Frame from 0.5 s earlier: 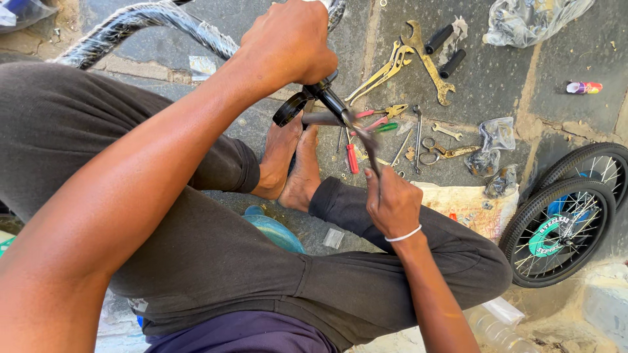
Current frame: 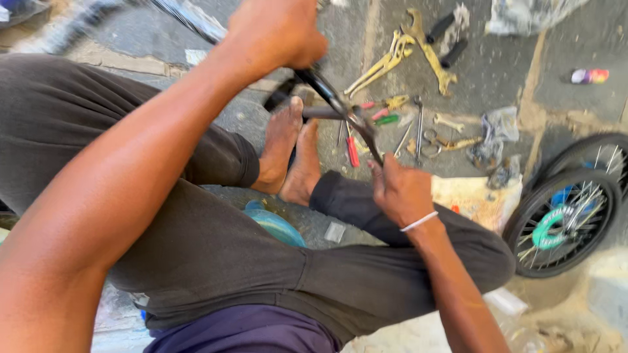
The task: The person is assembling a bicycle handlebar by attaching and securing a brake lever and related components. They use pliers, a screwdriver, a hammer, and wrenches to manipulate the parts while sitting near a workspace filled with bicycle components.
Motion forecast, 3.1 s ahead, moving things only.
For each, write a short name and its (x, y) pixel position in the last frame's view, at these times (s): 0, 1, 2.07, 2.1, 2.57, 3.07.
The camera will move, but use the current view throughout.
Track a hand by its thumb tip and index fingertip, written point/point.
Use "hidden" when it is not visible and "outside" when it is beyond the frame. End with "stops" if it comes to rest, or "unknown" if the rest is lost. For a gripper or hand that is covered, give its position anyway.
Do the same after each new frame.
plastic-wrapped bicycle handlebar with black stem: (211, 31) (221, 43) (213, 40) (215, 43) (194, 32) hidden
dark metal hammer: (370, 140) (368, 143) (410, 184) (413, 193) (396, 120) (424, 139)
left hand: (307, 52)/(299, 33) (310, 57)/(301, 42) (299, 52)/(294, 40) (301, 52)/(294, 39) (299, 37)/(290, 20) unknown
right hand: (376, 168)/(388, 174) (368, 166)/(383, 175) (378, 179)/(389, 166) (373, 174)/(384, 166) (386, 146)/(393, 156) (561, 230)/(577, 217)

